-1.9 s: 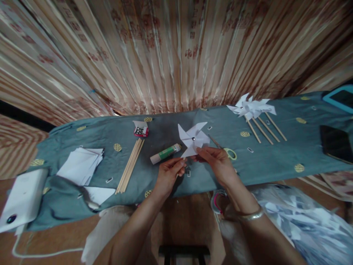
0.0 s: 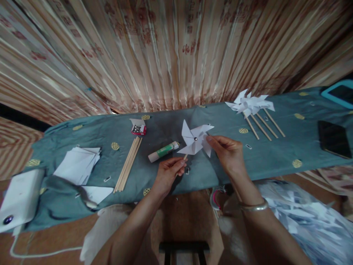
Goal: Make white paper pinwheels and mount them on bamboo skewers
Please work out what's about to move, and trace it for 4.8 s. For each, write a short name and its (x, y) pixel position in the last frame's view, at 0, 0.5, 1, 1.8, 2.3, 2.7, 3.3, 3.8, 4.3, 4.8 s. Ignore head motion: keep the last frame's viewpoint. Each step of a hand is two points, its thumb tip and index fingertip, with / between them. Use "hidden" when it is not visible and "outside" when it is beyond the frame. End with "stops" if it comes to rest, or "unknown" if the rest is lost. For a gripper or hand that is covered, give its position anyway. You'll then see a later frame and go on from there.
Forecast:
white paper pinwheel on a bamboo skewer: (194, 143) (192, 142) (191, 141) (187, 139) (181, 133) (177, 132) (203, 119) (233, 109) stops
left hand: (187, 161)/(188, 160) (187, 160)/(186, 159) (185, 159)/(186, 158) (183, 156)/(183, 158) (179, 153)/(180, 152) (176, 153)/(178, 151) (175, 157)/(175, 150) (179, 159)/(179, 154) (180, 162)/(181, 157) (186, 173)/(186, 168)
right hand: (206, 138)/(204, 142) (205, 139)/(203, 143) (204, 141)/(201, 146) (196, 146)/(196, 156) (176, 169)/(178, 174) (171, 177)/(170, 179) (197, 159)/(198, 166) (242, 135)/(246, 138) (242, 127)/(249, 129) (233, 130)/(237, 133)

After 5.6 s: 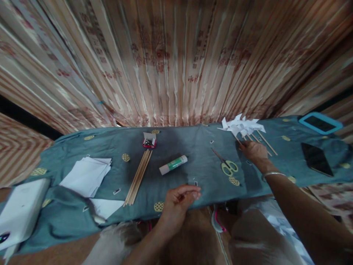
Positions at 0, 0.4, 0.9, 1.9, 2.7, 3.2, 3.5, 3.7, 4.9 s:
white paper pinwheel on a bamboo skewer: (232, 130) (228, 127) (235, 129) (234, 130) (234, 130) (234, 130) (233, 126) (238, 125) (236, 132)
left hand: (202, 192)/(201, 191) (202, 189)/(201, 188) (203, 187)/(201, 186) stops
right hand: (239, 144)/(243, 147) (239, 142)/(240, 144) (242, 144)/(245, 146) (248, 142)/(251, 145) unknown

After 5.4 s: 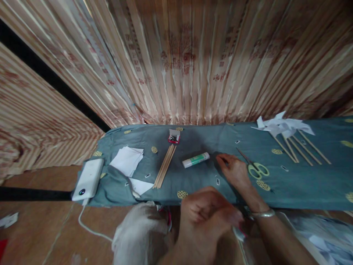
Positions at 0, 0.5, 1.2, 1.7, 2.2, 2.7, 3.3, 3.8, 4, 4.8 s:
white paper sheet: (127, 160) (127, 160) (127, 161) (127, 161) (128, 160) (128, 160) (128, 161) (128, 160) (128, 160) (200, 159)
left hand: (223, 233)/(226, 233) (134, 156)/(133, 153) (134, 162)/(132, 158) (129, 161)/(131, 159) (129, 160)/(130, 160) (134, 162)/(132, 161) (130, 162)/(132, 161) (131, 162)/(132, 162) (130, 161)/(132, 160) (188, 159)/(185, 157)
right hand: (219, 158)/(215, 158) (225, 160)/(223, 160) (227, 160)/(224, 161) (224, 159)/(222, 160) (225, 159)/(223, 160) (225, 159)/(223, 160) (225, 159)/(224, 159) (226, 160)/(224, 160) stops

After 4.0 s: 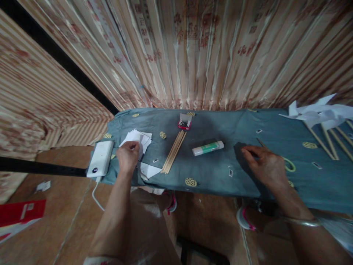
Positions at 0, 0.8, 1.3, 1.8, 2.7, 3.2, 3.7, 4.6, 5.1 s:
white paper sheet: (135, 143) (228, 145) (246, 163) (247, 158) (241, 163) (237, 162) (235, 162) (233, 160) (233, 160)
left hand: (138, 144)/(139, 144) (201, 145)/(197, 144) (231, 156)/(225, 159) (225, 154)/(224, 154) (238, 179)/(237, 178) (223, 170)/(227, 165) (221, 170)/(225, 166) (229, 183)/(234, 169) (229, 184)/(234, 169)
right hand: (244, 150)/(241, 150) (247, 151)/(240, 150) (253, 155)/(252, 158) (255, 156)/(252, 156) (239, 176)/(235, 177) (235, 162)/(232, 163) (233, 161)/(232, 163) (235, 157)/(232, 159) (235, 157)/(231, 159)

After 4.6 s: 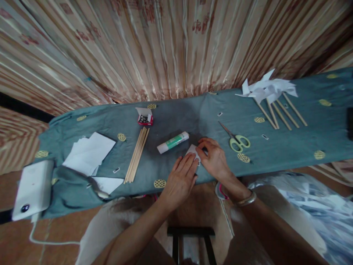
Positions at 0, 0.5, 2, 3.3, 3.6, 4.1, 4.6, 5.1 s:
white paper sheet: (194, 155) (193, 155) (197, 157) (204, 157) (204, 155) (205, 160) (202, 161) (200, 159)
left hand: (196, 176)/(199, 161) (197, 177)/(199, 161) (189, 181)/(189, 165) (197, 163)/(205, 145) (200, 162)/(203, 158) (196, 166)/(196, 166) (192, 171)/(194, 169) (189, 167)/(191, 168)
right hand: (199, 148)/(197, 150) (199, 147)/(196, 150) (212, 157)/(209, 146) (201, 156)/(196, 155) (205, 159)/(201, 157) (221, 167)/(210, 160) (215, 169)/(209, 170) (209, 157)/(206, 159)

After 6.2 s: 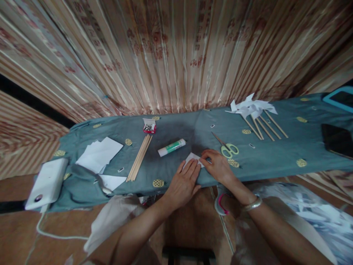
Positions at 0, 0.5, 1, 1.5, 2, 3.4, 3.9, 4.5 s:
right hand: (201, 158)/(201, 161) (201, 157)/(201, 160) (201, 161)/(201, 160) (201, 164)/(200, 159) (201, 164)/(200, 159) (214, 163)/(204, 160) (203, 164)/(201, 161) (202, 161)/(202, 161)

